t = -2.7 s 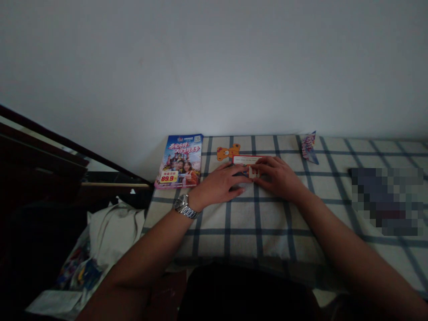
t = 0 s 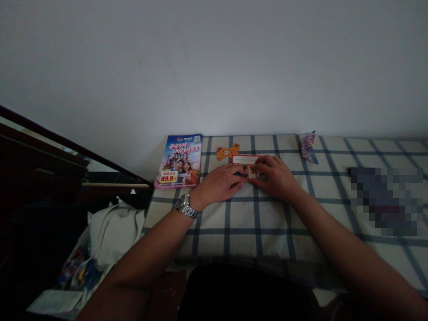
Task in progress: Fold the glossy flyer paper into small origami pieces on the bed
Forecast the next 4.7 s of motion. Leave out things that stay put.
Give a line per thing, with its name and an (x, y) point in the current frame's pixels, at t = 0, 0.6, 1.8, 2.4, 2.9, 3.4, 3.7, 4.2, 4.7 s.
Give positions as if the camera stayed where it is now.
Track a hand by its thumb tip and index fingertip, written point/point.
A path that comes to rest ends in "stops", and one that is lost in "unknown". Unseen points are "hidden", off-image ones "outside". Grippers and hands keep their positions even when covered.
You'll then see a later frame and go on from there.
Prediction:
left hand: (244, 183)/(248, 184) (241, 180)/(248, 180) (232, 170)/(238, 169) (235, 171)/(235, 168) (244, 179)/(250, 175) (245, 183)/(252, 176) (244, 182)/(250, 172) (247, 183)/(254, 174) (248, 186)/(254, 172)
right hand: (251, 178)/(250, 168) (251, 179)/(250, 168) (251, 179)/(251, 167) (251, 178)/(251, 168) (253, 180)/(249, 169) (254, 180)/(248, 168) (255, 176)/(250, 167) (256, 174)/(249, 171) (258, 171)/(254, 168)

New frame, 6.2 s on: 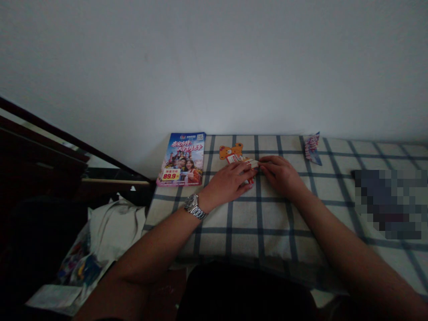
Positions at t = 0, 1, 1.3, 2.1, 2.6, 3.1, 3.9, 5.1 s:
right hand: (263, 168)/(256, 167) (261, 165)/(259, 165) (260, 166)/(259, 167) (255, 179)/(256, 167) (254, 184)/(257, 167) (254, 186)/(257, 167) (260, 173)/(258, 169) (259, 176)/(254, 177)

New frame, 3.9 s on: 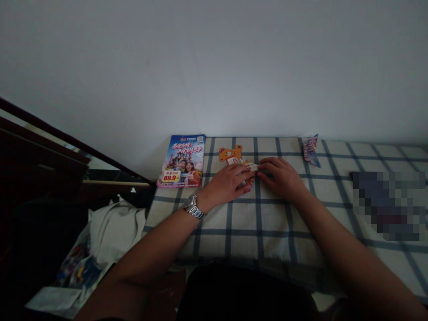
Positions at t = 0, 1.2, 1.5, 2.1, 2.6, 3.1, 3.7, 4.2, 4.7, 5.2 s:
left hand: (251, 187)/(257, 175) (248, 183)/(253, 173) (248, 183)/(253, 172) (251, 188)/(256, 180) (252, 190)/(254, 185) (250, 179)/(256, 175) (246, 177)/(246, 163) stops
right hand: (260, 175)/(258, 170) (258, 177)/(253, 179) (259, 176)/(252, 176) (260, 173)/(254, 170) (256, 175)/(253, 165) stops

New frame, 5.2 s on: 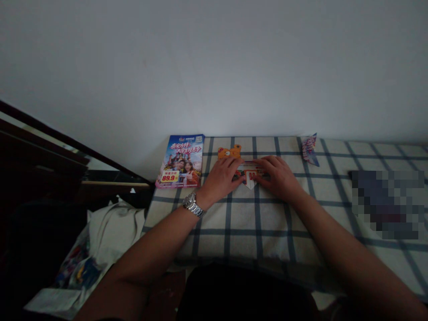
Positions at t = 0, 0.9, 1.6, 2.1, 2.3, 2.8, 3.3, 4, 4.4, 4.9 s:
left hand: (245, 177)/(246, 163) (245, 178)/(249, 174) (246, 178)/(251, 172) (248, 181)/(250, 176) (246, 180)/(250, 175) (242, 176)/(248, 170) stops
right hand: (253, 176)/(252, 162) (253, 176)/(251, 165) (255, 177)/(252, 169) (256, 175)/(253, 171) (255, 176)/(252, 172) (253, 180)/(250, 178) (254, 179)/(249, 174) (253, 181)/(248, 175) (253, 181)/(248, 174) (252, 182)/(245, 171)

